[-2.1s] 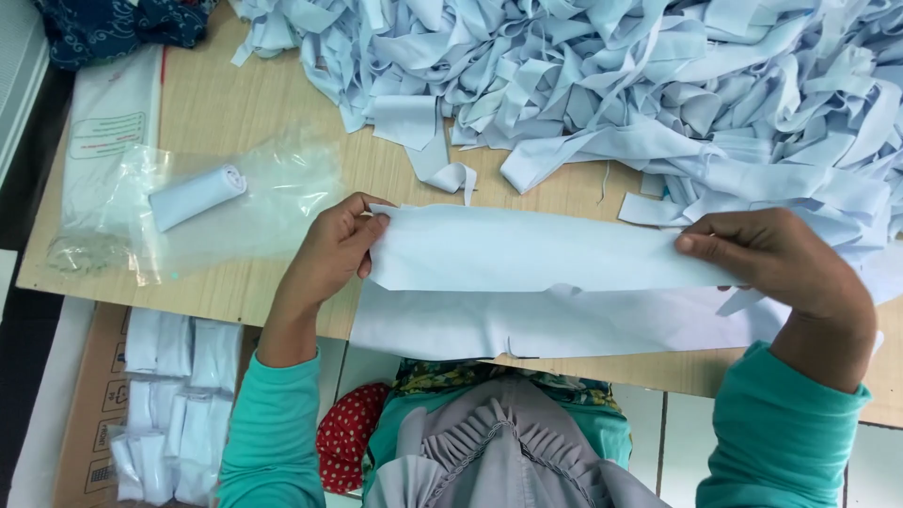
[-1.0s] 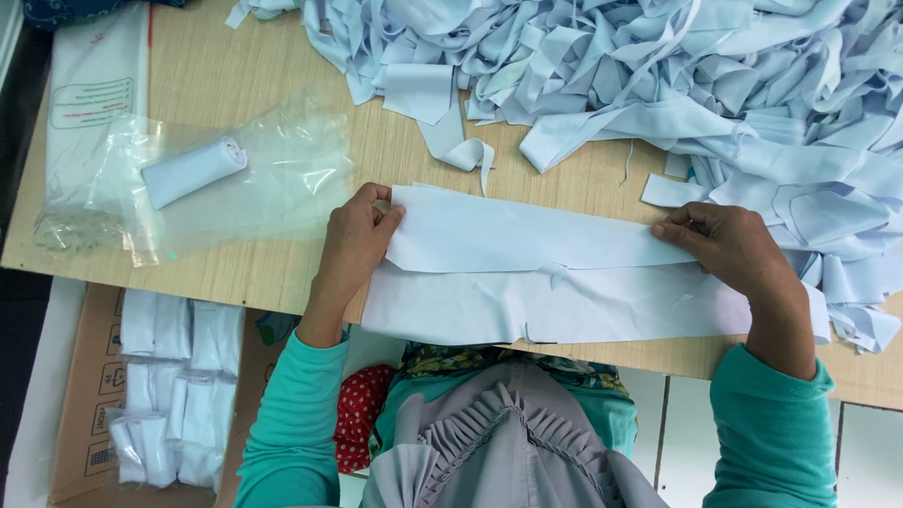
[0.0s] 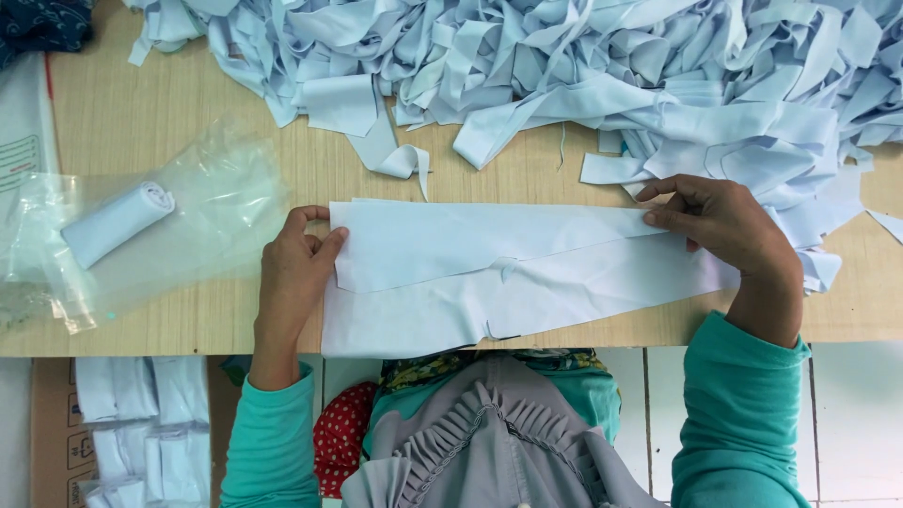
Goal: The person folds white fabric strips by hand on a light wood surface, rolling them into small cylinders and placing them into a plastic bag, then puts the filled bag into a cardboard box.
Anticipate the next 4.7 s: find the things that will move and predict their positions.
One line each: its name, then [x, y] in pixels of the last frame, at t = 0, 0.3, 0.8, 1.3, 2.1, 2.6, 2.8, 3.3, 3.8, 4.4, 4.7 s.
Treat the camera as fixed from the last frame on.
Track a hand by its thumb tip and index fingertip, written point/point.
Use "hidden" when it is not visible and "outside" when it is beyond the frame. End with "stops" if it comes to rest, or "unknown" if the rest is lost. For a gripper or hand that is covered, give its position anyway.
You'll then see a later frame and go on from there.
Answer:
wide white fabric piece: [536, 294] [536, 294] [536, 294] [532, 295] [536, 286] [528, 286] [528, 286] [532, 285] [529, 287] [525, 286] [514, 286]
left hand: [340, 231]/[329, 222] [341, 230]/[330, 220] [415, 278]/[415, 270] [418, 350]/[442, 325] [336, 356]/[359, 332] [329, 294]/[332, 280] [333, 272]/[333, 267] [348, 245]/[337, 243] [345, 234]/[332, 236] [335, 245]/[324, 245] [430, 276]/[427, 261]
right hand: [649, 218]/[640, 201] [687, 221]/[678, 206] [745, 249]/[742, 238] [526, 347]/[522, 314] [518, 352]/[515, 324] [517, 308]/[525, 302] [524, 303]/[544, 301] [534, 306]/[555, 305] [541, 295]/[566, 296] [543, 290]/[570, 289] [540, 293]/[574, 288]

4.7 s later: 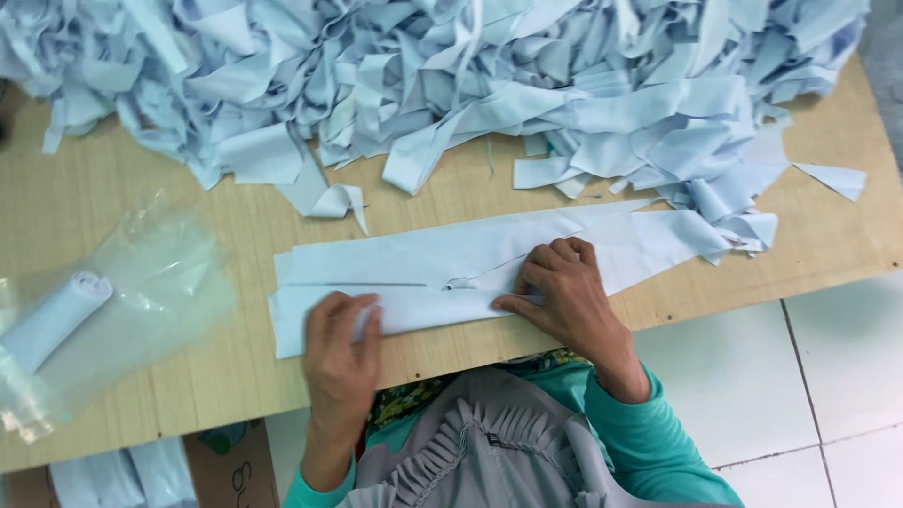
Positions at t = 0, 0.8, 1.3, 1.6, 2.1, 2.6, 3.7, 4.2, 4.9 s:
wide white fabric piece: [480, 296] [525, 295] [528, 294] [526, 291] [525, 287] [519, 287] [519, 289] [519, 288] [499, 296]
long narrow white fabric strip: hidden hidden hidden hidden hidden hidden [819, 15] [803, 94] [612, 198]
broad white fabric scrap: [762, 158] [784, 151] [823, 188] [808, 196] [798, 74] [782, 107] stops
left hand: [376, 313]/[370, 297] [490, 309]/[491, 291] [490, 309]/[491, 291] [490, 307]/[489, 289] [490, 306]/[491, 288] [488, 307]/[486, 287] [487, 308]/[484, 289] [485, 307]/[484, 289] [484, 311]/[475, 297]
right hand: [494, 305]/[527, 293] [663, 185]/[696, 147] outside/[896, 191] outside [898, 20]/outside [711, 76]/[703, 69] [833, 41]/[843, 43] [769, 131]/[805, 125] [502, 300]/[497, 294]

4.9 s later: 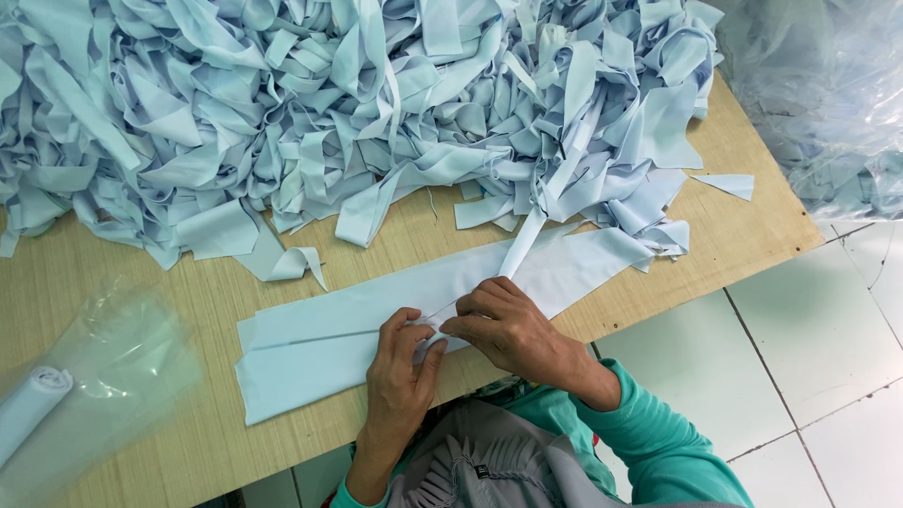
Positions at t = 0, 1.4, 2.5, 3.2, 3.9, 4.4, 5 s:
tapered white fabric piece: [398, 291] [398, 291] [398, 291] [398, 291] [398, 291] [398, 291] [370, 299]
wide white fabric piece: [444, 327] [449, 336] [449, 336] [449, 336] [472, 327] [532, 309] [497, 319]
long narrow white fabric strip: [533, 226] [578, 285] [553, 286] [534, 289] [522, 288] [558, 276] [529, 290]
left hand: [439, 345]/[430, 333] [404, 340]/[395, 334] [391, 344]/[380, 323] [461, 344]/[463, 330] [447, 338]/[452, 324] [523, 293]/[533, 276] [559, 230]/[570, 233]
right hand: [451, 331]/[445, 326] [750, 256]/[752, 247] [711, 233]/[706, 229] [662, 254]/[636, 239] [609, 258]/[600, 251] [639, 257]/[658, 256] [600, 269]/[607, 267]

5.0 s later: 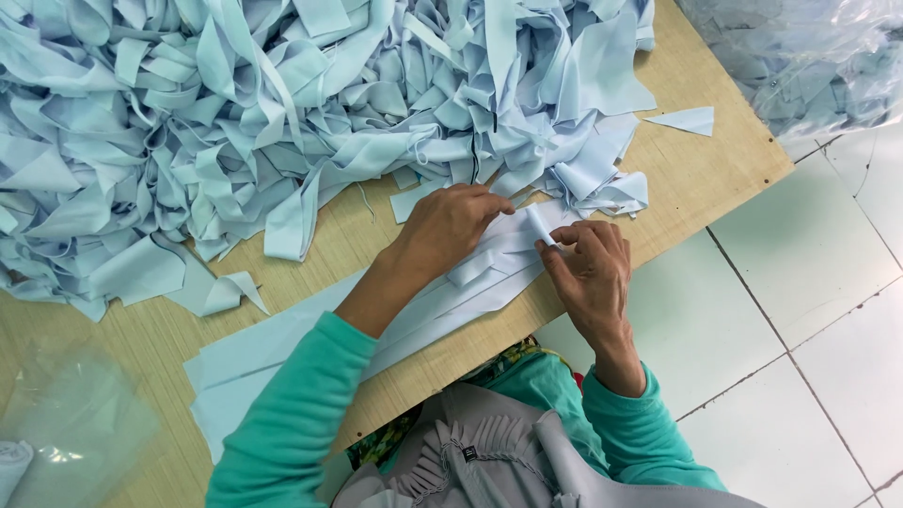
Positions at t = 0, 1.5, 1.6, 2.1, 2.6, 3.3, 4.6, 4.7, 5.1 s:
tapered white fabric piece: [310, 313] [310, 320] [309, 321] [297, 324] [293, 324] [286, 324] [281, 334] [280, 335] [296, 324]
wide white fabric piece: [430, 323] [435, 326] [434, 327] [426, 328] [418, 333] [407, 335] [386, 351] [385, 351] [378, 358]
long narrow white fabric strip: [473, 278] [472, 282] [471, 284] [462, 290] [459, 288] [451, 290] [435, 310] [434, 310] [434, 318]
left hand: [494, 208]/[508, 208] [508, 220]/[528, 208] [508, 217]/[515, 226] [499, 231]/[496, 240] [490, 241]/[514, 209] [484, 239]/[487, 236] [462, 250]/[481, 244] [461, 254]/[479, 243] [460, 263]/[467, 244]
right hand: [542, 245]/[551, 240] [525, 263]/[535, 254] [527, 269]/[528, 256] [516, 267]/[522, 256] [514, 269]/[532, 267] [501, 275]/[516, 264] [503, 304]/[488, 280] [503, 291]/[500, 268] [479, 285]/[500, 280]

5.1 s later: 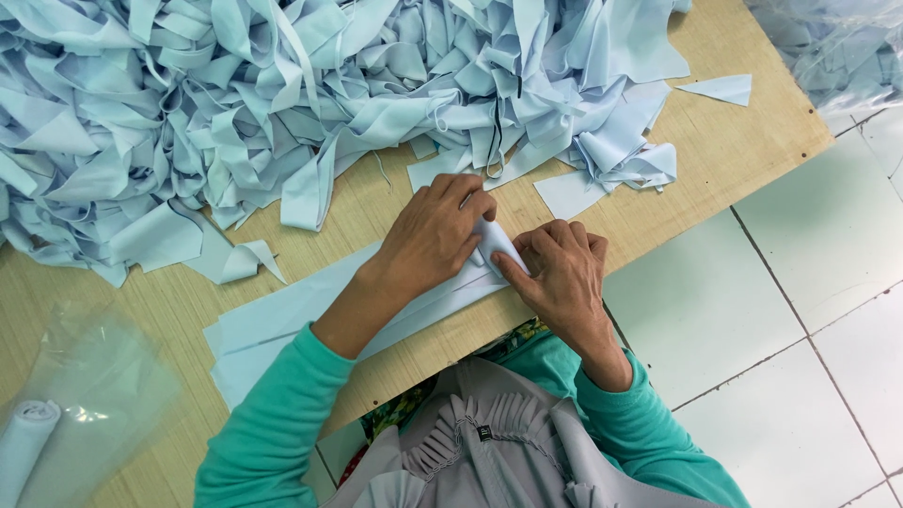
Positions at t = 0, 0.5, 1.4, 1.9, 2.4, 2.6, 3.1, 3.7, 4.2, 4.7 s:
tapered white fabric piece: [310, 294] [344, 278] [341, 280] [331, 288] [329, 286] [328, 286] [316, 292] stops
wide white fabric piece: [392, 327] [303, 360] [296, 362] [290, 361] [292, 358] [291, 358] [283, 359] [283, 359] [281, 360] [289, 358]
long narrow white fabric strip: [449, 291] [359, 325] [356, 327] [351, 328] [341, 327] [337, 327] [447, 286] hidden hidden [338, 328]
left hand: [475, 235]/[484, 216] [493, 293]/[484, 280] [478, 275]/[476, 270] [474, 274]/[463, 257] [464, 273]/[456, 250] [457, 272]/[445, 245] [442, 269]/[452, 254] [466, 282]/[456, 259] [467, 289]/[456, 258] [473, 290]/[456, 258]
right hand: [495, 259]/[516, 254] [494, 259]/[518, 258] [491, 263]/[512, 255] [485, 270]/[502, 260] [477, 285]/[485, 264] [480, 288]/[481, 264] [502, 313]/[476, 273] [489, 285]/[477, 272] [478, 279]/[479, 281] [478, 287]/[480, 288]

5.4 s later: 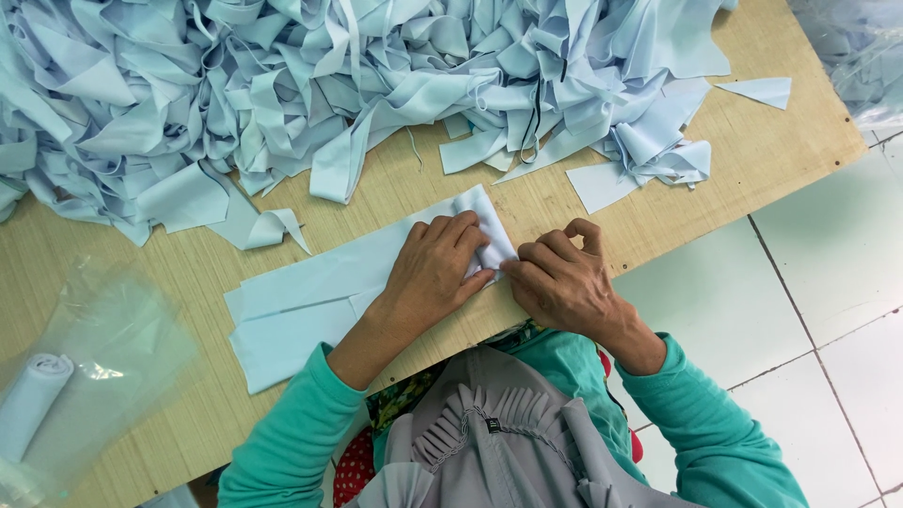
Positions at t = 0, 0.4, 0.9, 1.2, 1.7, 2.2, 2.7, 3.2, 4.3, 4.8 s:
tapered white fabric piece: [346, 264] [345, 264] [342, 267] [342, 266] [341, 267] [334, 273] [322, 279] [316, 280] [327, 271] [319, 279]
wide white fabric piece: [313, 327] [313, 328] [312, 331] [312, 330] [314, 330] [300, 335] [293, 339] [312, 337] [329, 328] [321, 329]
long narrow white fabric strip: [363, 302] [361, 302] [356, 304] [360, 304] [366, 305] [439, 298] [420, 300] [441, 287] [382, 298] [370, 302]
left hand: [491, 273]/[481, 243] [490, 269]/[481, 245] [485, 267]/[480, 247] [487, 272]/[479, 245] [484, 273]/[477, 248] [454, 275]/[462, 215] [444, 235]/[446, 206] [431, 259]/[435, 252] [463, 316]/[453, 290] [457, 316]/[448, 293]
right hand: [507, 267]/[513, 271] [499, 266]/[503, 259] [504, 262]/[510, 268] [504, 271]/[515, 278] [486, 263]/[517, 259] [476, 265]/[489, 260] [477, 281]/[465, 270] [480, 284]/[463, 271] [487, 272]/[466, 279] [447, 256]/[429, 273]

